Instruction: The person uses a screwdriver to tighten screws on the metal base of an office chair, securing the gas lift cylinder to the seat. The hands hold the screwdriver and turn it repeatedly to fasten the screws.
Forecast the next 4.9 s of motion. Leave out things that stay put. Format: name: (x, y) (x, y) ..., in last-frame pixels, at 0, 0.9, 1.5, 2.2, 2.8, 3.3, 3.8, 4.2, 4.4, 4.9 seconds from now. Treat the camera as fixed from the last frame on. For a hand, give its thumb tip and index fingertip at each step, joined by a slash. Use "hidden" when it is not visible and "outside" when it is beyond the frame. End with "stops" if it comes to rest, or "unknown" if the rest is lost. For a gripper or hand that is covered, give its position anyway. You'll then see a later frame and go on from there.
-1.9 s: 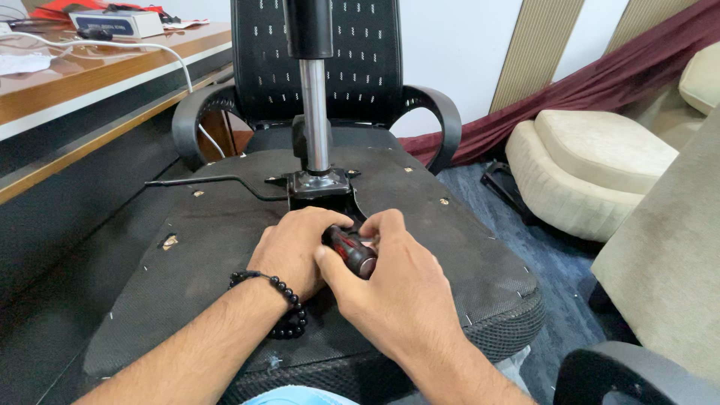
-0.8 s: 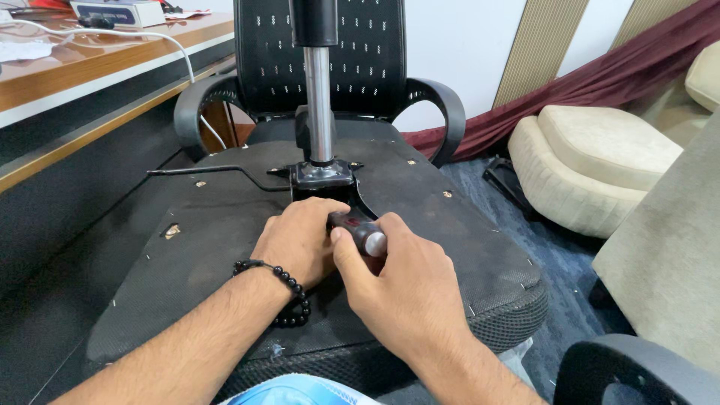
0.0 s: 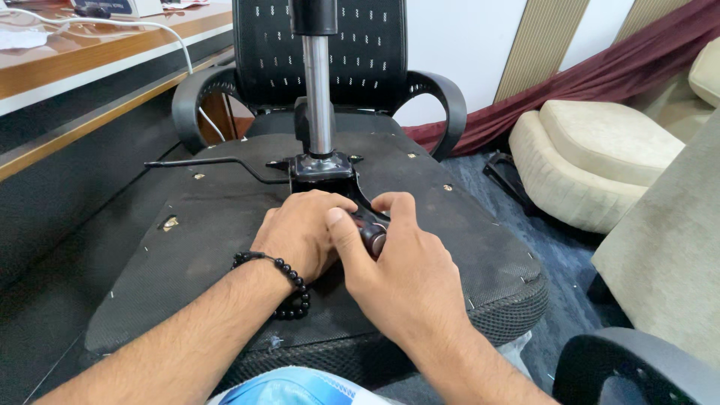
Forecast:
black and red screwdriver: (362, 230) (346, 222) (348, 231) (354, 230) (360, 233) (356, 231) (359, 228) (360, 227) (358, 222) (364, 230)
left hand: (347, 230)/(353, 206) (344, 237)/(352, 197) (346, 236)/(345, 191) (342, 238)/(346, 203) (342, 232)/(352, 204) (341, 238)/(354, 195) (348, 237)/(346, 203) (357, 237)/(349, 203) (351, 235)/(349, 219) (350, 231)/(358, 211)
right hand: (350, 232)/(388, 221) (316, 231)/(363, 192) (342, 253)/(365, 221) (335, 234)/(377, 256) (336, 223)/(381, 244) (333, 233)/(384, 214) (352, 245)/(357, 217) (353, 234)/(370, 223) (350, 238)/(356, 204) (340, 220)/(391, 224)

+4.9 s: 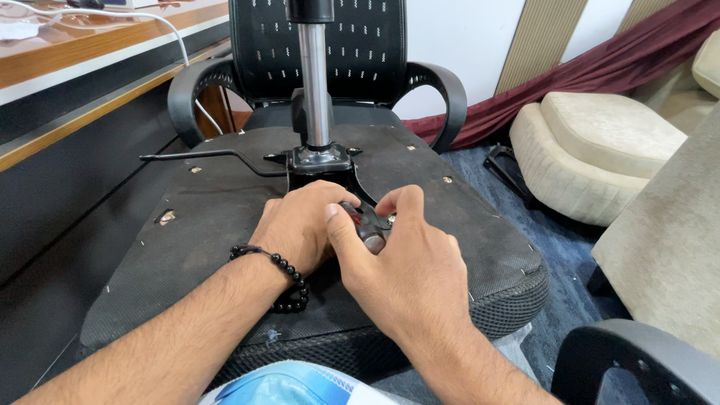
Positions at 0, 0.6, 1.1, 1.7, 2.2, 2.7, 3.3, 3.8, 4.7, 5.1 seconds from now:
right hand: (334, 215)/(386, 218) (337, 226)/(380, 220) (338, 233)/(377, 232) (344, 237)/(371, 240) (350, 237)/(373, 243) (333, 218)/(359, 215) (339, 225)/(366, 222) (347, 233)/(362, 213) (339, 227)/(356, 206) (346, 228)/(370, 225)

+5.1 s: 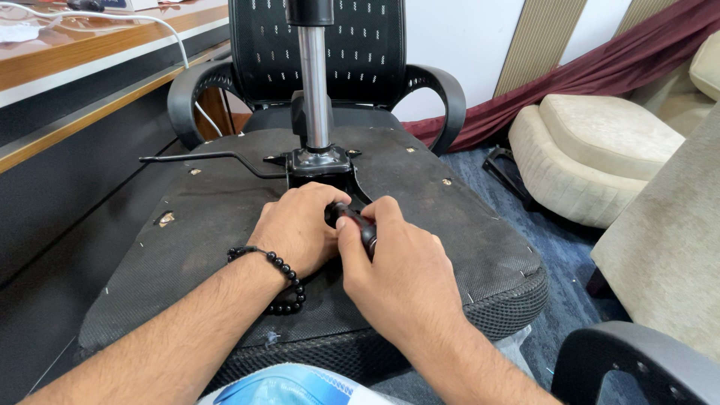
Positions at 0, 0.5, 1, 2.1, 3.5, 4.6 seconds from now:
left hand: (352, 228)/(347, 199) (340, 233)/(347, 198) (354, 231)/(349, 218) (352, 231)/(343, 204) (350, 229)/(347, 206) (357, 228)/(342, 202)
right hand: (346, 229)/(369, 226) (341, 238)/(368, 230) (355, 245)/(352, 211) (344, 241)/(361, 211) (344, 232)/(358, 207) (351, 228)/(367, 212)

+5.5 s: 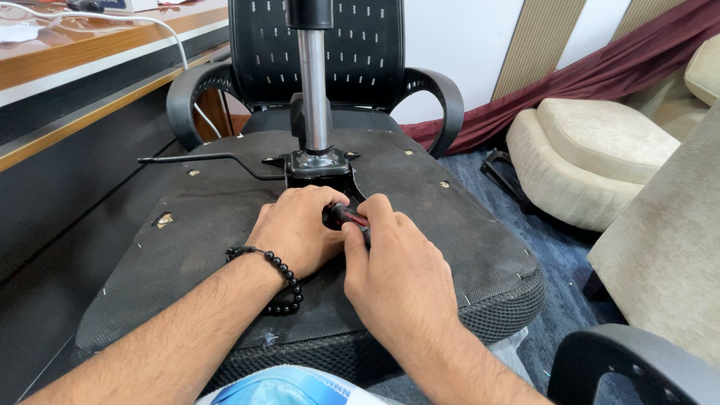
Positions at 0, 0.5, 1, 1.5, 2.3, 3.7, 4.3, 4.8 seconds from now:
left hand: (358, 229)/(344, 203) (355, 231)/(341, 204) (344, 229)/(356, 215) (343, 231)/(349, 207) (340, 241)/(349, 212) (345, 237)/(347, 210) (350, 233)/(350, 211) (343, 234)/(348, 205)
right hand: (350, 234)/(366, 219) (351, 221)/(370, 219) (334, 236)/(349, 210) (323, 228)/(355, 218) (323, 233)/(353, 218) (330, 232)/(357, 215) (341, 236)/(356, 214) (334, 232)/(365, 224)

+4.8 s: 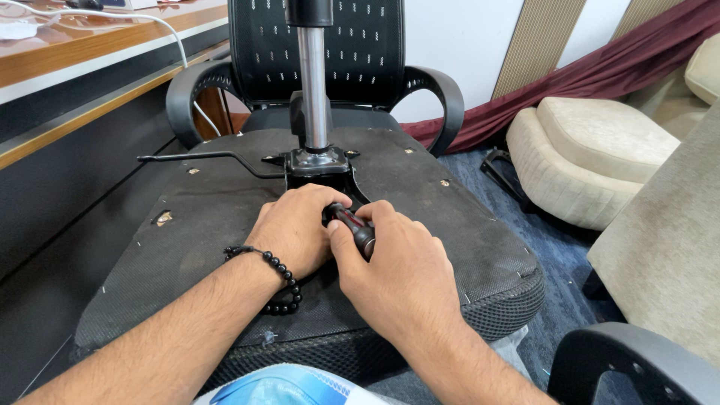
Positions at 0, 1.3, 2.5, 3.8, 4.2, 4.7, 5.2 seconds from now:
right hand: (332, 230)/(363, 223) (339, 225)/(376, 214) (324, 220)/(360, 275) (329, 228)/(360, 260) (336, 223)/(368, 253) (322, 214)/(367, 247) (324, 236)/(364, 233)

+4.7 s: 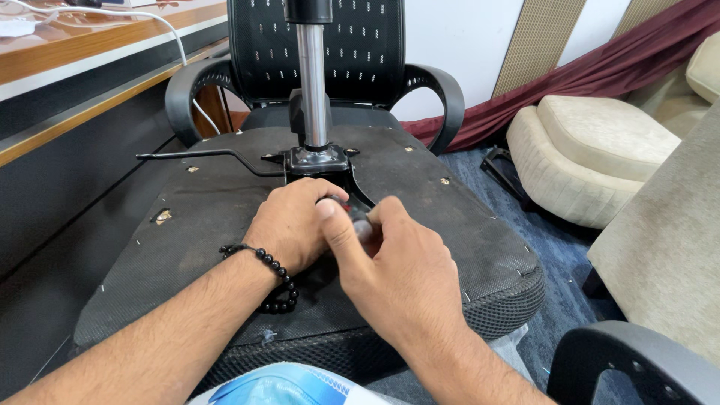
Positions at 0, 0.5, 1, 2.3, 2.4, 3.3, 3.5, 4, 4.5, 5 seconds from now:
right hand: (322, 211)/(367, 244) (324, 233)/(364, 230) (321, 210)/(382, 218) (331, 230)/(353, 208) (339, 236)/(355, 209) (328, 231)/(368, 208) (329, 225)/(341, 199) (338, 239)/(349, 204) (328, 219)/(365, 217) (324, 229)/(337, 200)

